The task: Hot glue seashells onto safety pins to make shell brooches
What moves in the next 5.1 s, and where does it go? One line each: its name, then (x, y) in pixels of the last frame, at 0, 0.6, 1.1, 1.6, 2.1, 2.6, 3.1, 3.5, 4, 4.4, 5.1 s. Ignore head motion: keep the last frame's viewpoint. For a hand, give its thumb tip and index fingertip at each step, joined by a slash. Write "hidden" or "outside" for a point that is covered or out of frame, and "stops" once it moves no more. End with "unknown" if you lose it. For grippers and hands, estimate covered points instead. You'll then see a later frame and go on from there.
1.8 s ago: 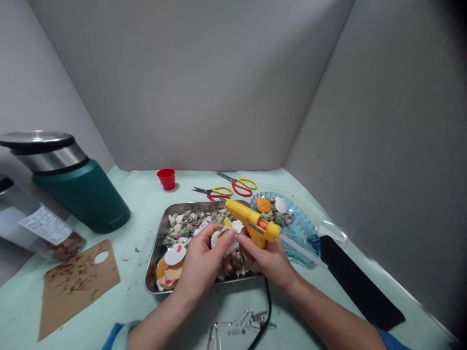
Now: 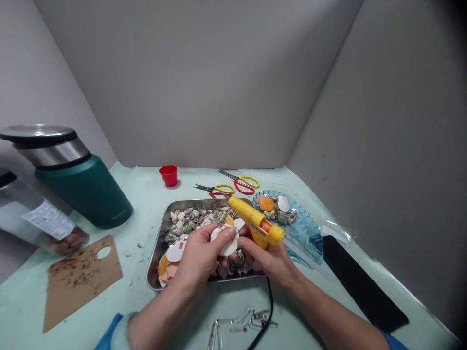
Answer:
yellow hot glue gun: (258, 222) (260, 223) (257, 224) (260, 218) (260, 221) (259, 223) (261, 221) (258, 218) (265, 215) (259, 217) (260, 215)
white scallop shell with yellow mark: (226, 241) (226, 240) (225, 244) (225, 237) (217, 232) (208, 226) (217, 230) (206, 217) (224, 234) (230, 240) (230, 241)
silver safety pin: hidden hidden hidden (228, 225) (221, 221) (209, 217) (223, 222) hidden hidden hidden hidden
left hand: (238, 228)/(236, 234) (237, 226)/(235, 233) (236, 227)/(235, 235) (239, 232)/(234, 230) (225, 223)/(221, 225) (220, 216)/(215, 219) (220, 216)/(219, 223) (214, 213)/(209, 208) (223, 232)/(227, 217) (225, 238)/(237, 224) (228, 235)/(230, 222)
right hand: (240, 238)/(240, 237) (242, 237)/(243, 243) (240, 240)/(241, 244) (242, 231)/(243, 235) (241, 234)/(242, 238) (241, 238)/(242, 242) (242, 234)/(241, 232) (241, 230)/(240, 224) (244, 229)/(246, 220) (242, 233)/(242, 226) (242, 229)/(243, 224)

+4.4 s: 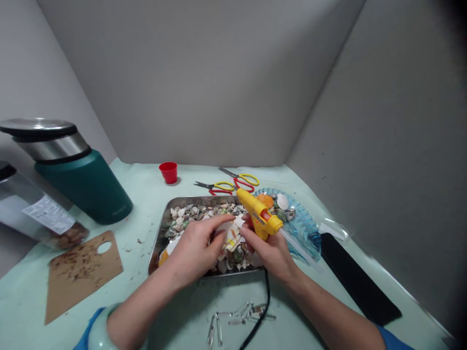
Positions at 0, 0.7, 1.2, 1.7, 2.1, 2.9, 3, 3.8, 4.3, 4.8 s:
yellow hot glue gun: (259, 213) (260, 211) (258, 212) (257, 215) (251, 224) (243, 232) stops
white scallop shell with yellow mark: (230, 235) (230, 236) (230, 245) (203, 217) stops
left hand: (225, 234)/(237, 220) (228, 230)/(230, 218) (239, 244)/(229, 237) (212, 210)/(205, 207) (214, 213)/(209, 209) (207, 214)/(204, 206) stops
right hand: (242, 228)/(242, 222) (242, 224)/(243, 220) (242, 225)/(242, 220) (240, 229)/(238, 224) (237, 241)/(233, 235) (232, 247)/(233, 242) (232, 248)/(233, 244) stops

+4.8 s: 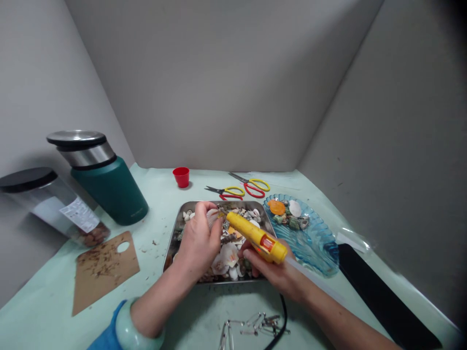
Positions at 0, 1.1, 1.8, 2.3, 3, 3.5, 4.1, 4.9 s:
yellow hot glue gun: (258, 237) (255, 239) (264, 231) (270, 226) (271, 223) (269, 224) (268, 226) (288, 219)
white scallop shell with yellow mark: (214, 220) (214, 220) (217, 219) (238, 235) (229, 232) (239, 245) (238, 245) (252, 232)
left hand: (218, 219)/(216, 209) (221, 220)/(218, 207) (226, 216)/(222, 213) (245, 232)/(240, 228) (237, 229)/(232, 224) (254, 245)/(244, 238) (249, 235)/(244, 239) (240, 261)/(240, 265)
right hand: (244, 252)/(246, 254) (244, 252)/(246, 254) (249, 244)/(250, 244) (252, 239)/(253, 235) (251, 236)/(251, 235) (250, 241)/(252, 236) (249, 244)/(250, 235) (262, 228)/(266, 222)

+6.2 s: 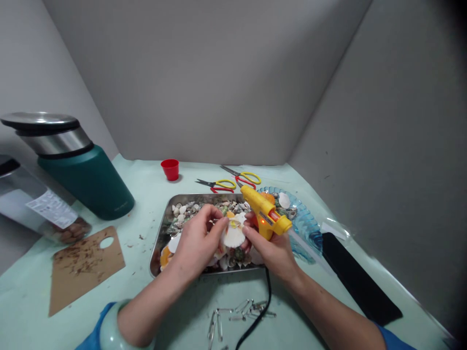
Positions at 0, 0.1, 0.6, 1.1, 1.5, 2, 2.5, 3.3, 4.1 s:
left hand: (227, 220)/(224, 224) (228, 220)/(222, 222) (235, 227)/(234, 235) (241, 230)/(238, 230) (241, 228)/(240, 228) (240, 227)/(240, 228) (241, 228)/(238, 230) (237, 225)/(234, 232) (242, 226)/(236, 223)

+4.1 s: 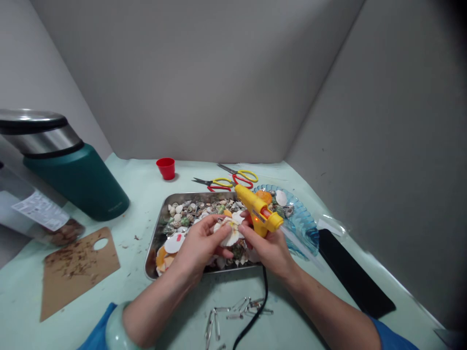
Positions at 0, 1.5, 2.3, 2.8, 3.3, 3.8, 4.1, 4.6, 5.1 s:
yellow hot glue gun: (258, 209) (247, 221) stops
white scallop shell with yellow mark: (228, 232) (203, 205) stops
left hand: (238, 225)/(232, 221) (206, 200)/(204, 193) stops
right hand: (241, 225)/(241, 222) (234, 239)/(231, 232) stops

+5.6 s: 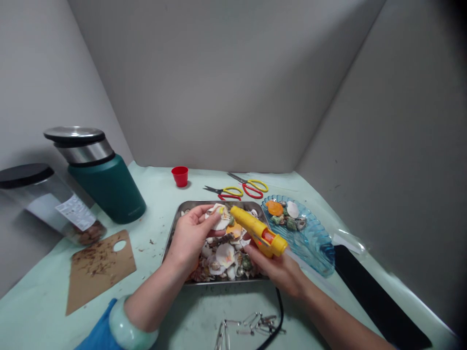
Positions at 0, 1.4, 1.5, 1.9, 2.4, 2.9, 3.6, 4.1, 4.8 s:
yellow hot glue gun: (260, 231) (273, 222) (273, 222) (273, 223) (273, 220) (272, 221) (270, 225) (270, 225) (273, 222)
white scallop shell with yellow mark: (220, 217) (239, 244) (239, 244) (238, 245) (238, 241) (238, 245) (236, 250) (236, 252) (239, 245)
left hand: (225, 213)/(220, 207) (247, 232)/(239, 237) (247, 232)/(239, 237) (247, 233)/(239, 239) (250, 236)/(244, 230) (249, 235)/(246, 234) (247, 236)/(243, 239) (247, 238)/(245, 243) (249, 241)/(247, 233)
right hand: (248, 246)/(246, 240) (253, 236)/(254, 228) (253, 236)/(255, 227) (253, 237)/(255, 230) (254, 233)/(255, 226) (252, 235)/(254, 231) (252, 240)/(254, 235) (252, 241)/(253, 237) (255, 235)/(252, 230)

